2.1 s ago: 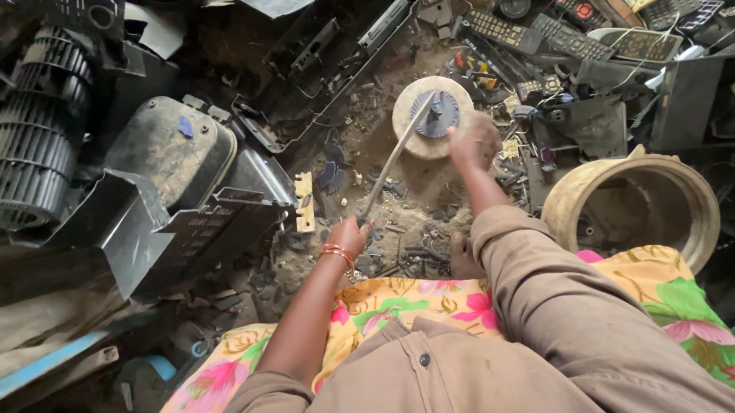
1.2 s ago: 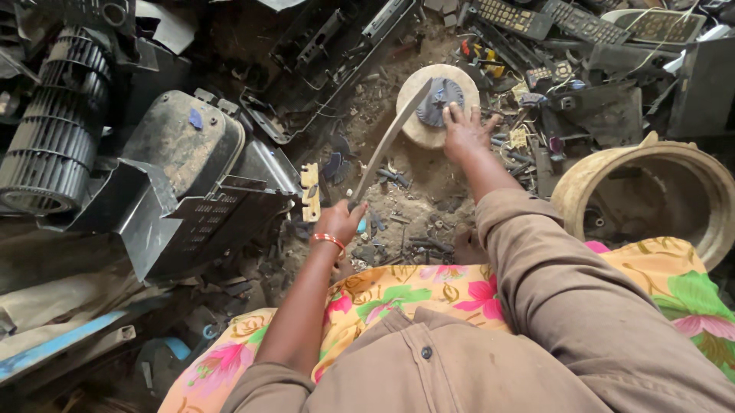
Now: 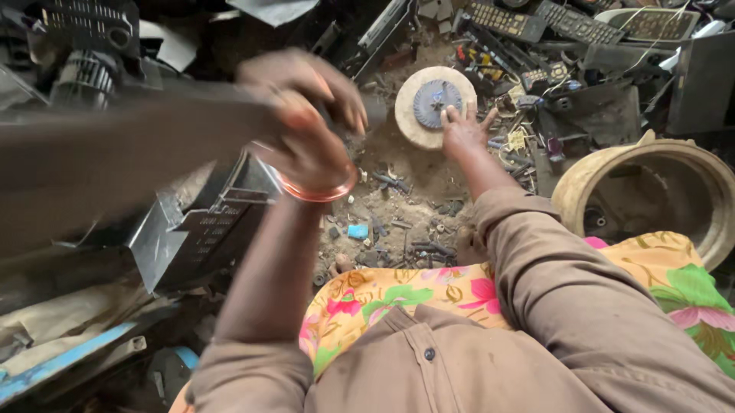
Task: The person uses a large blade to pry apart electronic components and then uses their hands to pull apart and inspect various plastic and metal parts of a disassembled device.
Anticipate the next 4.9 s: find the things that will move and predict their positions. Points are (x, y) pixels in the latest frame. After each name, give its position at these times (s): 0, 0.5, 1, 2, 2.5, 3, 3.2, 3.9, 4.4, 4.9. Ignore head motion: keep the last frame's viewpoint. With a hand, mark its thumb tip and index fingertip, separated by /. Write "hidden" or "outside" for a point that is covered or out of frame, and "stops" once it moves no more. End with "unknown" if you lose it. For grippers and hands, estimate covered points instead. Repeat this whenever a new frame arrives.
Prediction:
large curved machete: (149, 149) (298, 64) (353, 129) (338, 80) (372, 139) (371, 154) (356, 99) (349, 131) (134, 194) (354, 152)
blue-grey ribbed plastic disc: (438, 104) (433, 103) (425, 108) (427, 113) (426, 103) (423, 106) (420, 105) (407, 100) stops
left hand: (327, 124)/(339, 110) (326, 137)/(328, 143) (353, 198)/(337, 203) (344, 188)/(334, 187) (358, 209)/(342, 212) (358, 217)/(348, 220) (354, 181)/(342, 187) (340, 210)/(325, 216) (309, 159)/(312, 176) (348, 219)/(334, 228)
right hand: (454, 133)/(444, 111) (452, 127)/(443, 109) (445, 131)/(437, 109) (441, 132)/(438, 111) (430, 128)/(440, 107) (436, 137)/(431, 109) (436, 142)/(431, 112) (433, 141)/(423, 116) (427, 138)/(425, 130) (423, 123)/(427, 100)

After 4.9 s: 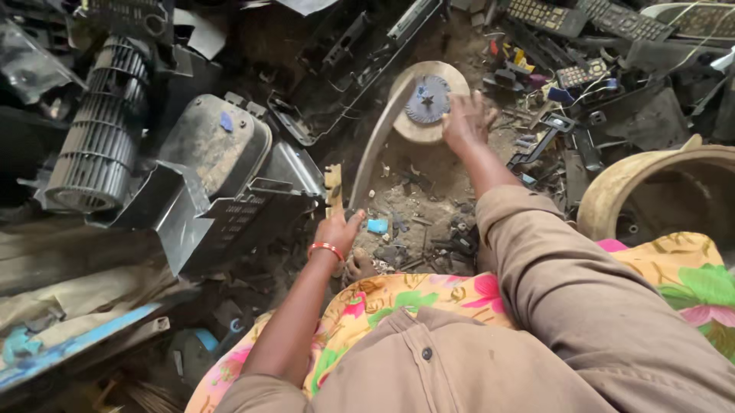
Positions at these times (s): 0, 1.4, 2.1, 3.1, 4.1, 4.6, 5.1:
large curved machete: (373, 147) (364, 162) (361, 94) (274, 66) (350, 90) (384, 131) (382, 145)
left hand: (363, 213)/(349, 222) (351, 223)/(340, 226) (361, 188)/(347, 201) (321, 136)/(334, 140) (361, 176)/(356, 194) (370, 204)/(358, 217) (367, 212)/(352, 218)
right hand: (445, 120)/(450, 97) (432, 139)/(445, 96) (424, 127)/(435, 107) (455, 121)/(443, 98) (447, 122)/(443, 100) (446, 140)/(439, 105) (450, 138)/(438, 106)

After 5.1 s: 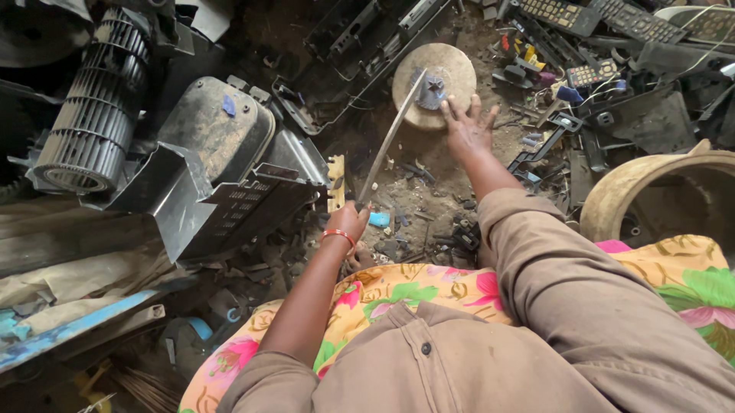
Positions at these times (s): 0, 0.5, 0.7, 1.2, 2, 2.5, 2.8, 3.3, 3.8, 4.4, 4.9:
large curved machete: (387, 140) (391, 143) (384, 113) (392, 130) (383, 128) (387, 132) (397, 136) (393, 113) (385, 135) (389, 138) (383, 131)
left hand: (370, 207)/(355, 212) (374, 206)/(361, 212) (373, 189)/(360, 196) (373, 201)/(361, 199) (376, 197)/(367, 210) (380, 204)/(371, 210) (382, 208)/(368, 212) (380, 200)/(364, 204) (373, 206)/(359, 215) (377, 205)/(362, 216) (381, 199)/(372, 208)
right hand: (455, 136)/(445, 103) (456, 123)/(442, 104) (457, 122)/(443, 102) (455, 121)/(444, 100) (456, 110)/(441, 84) (444, 101)/(454, 88) (453, 117)/(441, 84) (450, 110)/(442, 96) (453, 111)/(443, 91) (452, 114)/(444, 93) (444, 94)/(442, 80)

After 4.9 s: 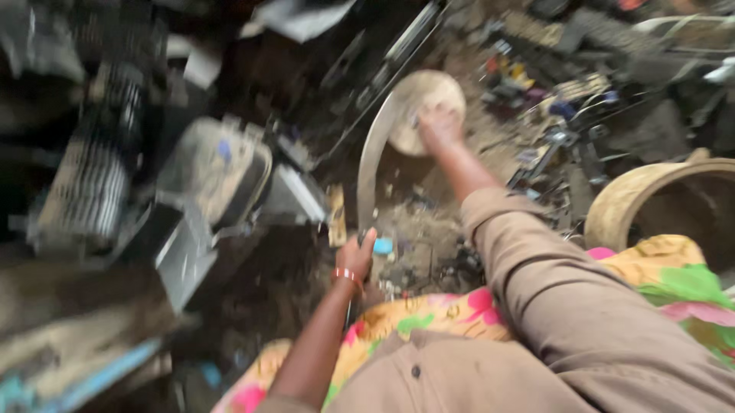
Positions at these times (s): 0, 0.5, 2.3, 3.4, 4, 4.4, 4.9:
large curved machete: (370, 166) (364, 172) (346, 211) stops
blue-grey ribbed plastic disc: (418, 117) (443, 107) hidden hidden hidden hidden hidden
long black plastic bracket: (542, 158) (542, 158) (542, 158) (474, 193) (444, 177) (447, 184) (339, 216)
left hand: (374, 231)/(367, 240) (371, 236)/(355, 236) (339, 316)/(333, 296) (311, 293)/(304, 275) (302, 292)/(298, 275) (301, 294)/(295, 279) (273, 257)/(254, 229)
right hand: (425, 126)/(422, 114) (444, 110)/(446, 107) (562, 126)/(550, 118) (515, 163)/(512, 149) (478, 185)/(471, 157) (481, 185)/(476, 157) (388, 212)/(382, 200)

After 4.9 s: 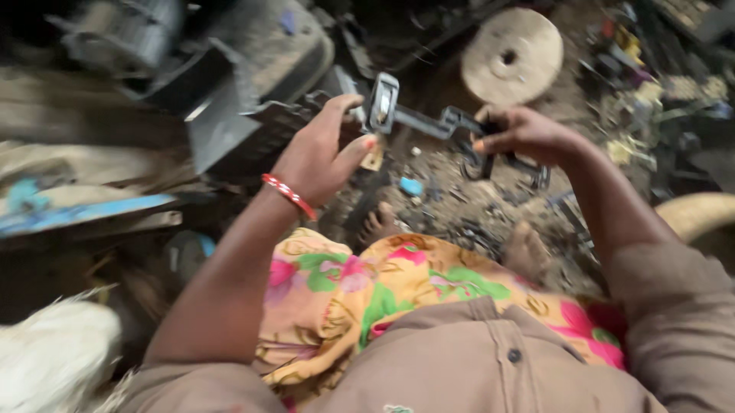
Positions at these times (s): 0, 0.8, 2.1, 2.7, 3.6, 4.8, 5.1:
large curved machete: (373, 189) (373, 189) (373, 189) (373, 189) (373, 189) (425, 132) (440, 123)
long black plastic bracket: (459, 123) (426, 121) (345, 76) (343, 79) (413, 139) (585, 106) (565, 104)
left hand: (368, 142)/(355, 101) (322, 140)/(306, 96) (180, 99)/(172, 79) (188, 103)/(177, 81) (326, 111)/(318, 94) (393, 176)/(391, 179) (411, 178)/(403, 190)
right hand: (479, 148)/(474, 134) (467, 152)/(464, 129) (531, 97)/(504, 67) (528, 110)/(512, 65) (442, 160)/(437, 157) (582, 126)/(579, 142) (570, 125)/(570, 139)

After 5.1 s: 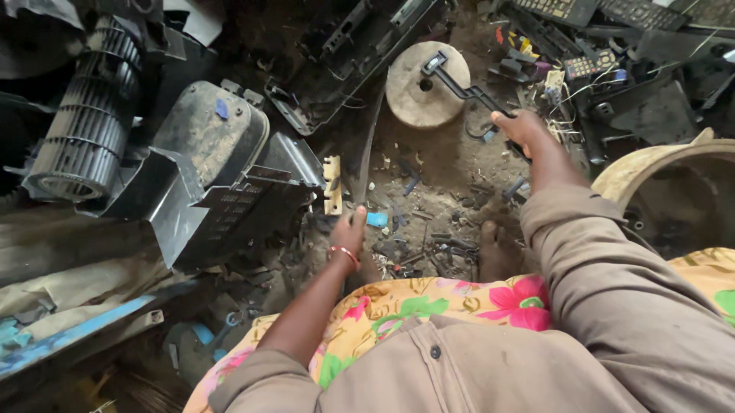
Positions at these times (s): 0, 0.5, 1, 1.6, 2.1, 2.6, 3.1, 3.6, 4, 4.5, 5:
large curved machete: (366, 155) (377, 82) (372, 81) (383, 89) (352, 109) (384, 127) (380, 124) (387, 114) (389, 117) (373, 138) (376, 138)
long black plastic bracket: (480, 99) (480, 101) (479, 99) (474, 103) (478, 99) (482, 95) (483, 105) (475, 117) (473, 119) (494, 96) hidden
left hand: (362, 210)/(361, 222) (370, 176)/(357, 170) (367, 172)/(357, 167) (378, 171)/(365, 167) (365, 189)/(359, 184) (374, 204)/(366, 205) (373, 205)/(367, 205) (373, 201)/(365, 198) (365, 202)/(354, 198) (368, 211)/(354, 206) (351, 213)/(347, 199)
right hand: (492, 115)/(499, 126) (490, 119)/(502, 131) (491, 117)/(501, 128) (486, 122)/(499, 132) (515, 69)/(505, 75) (472, 99)/(477, 107) (479, 122)/(491, 111) (464, 125)/(483, 125) (462, 127)/(482, 125) (481, 102)/(492, 103) (526, 96)/(533, 90)

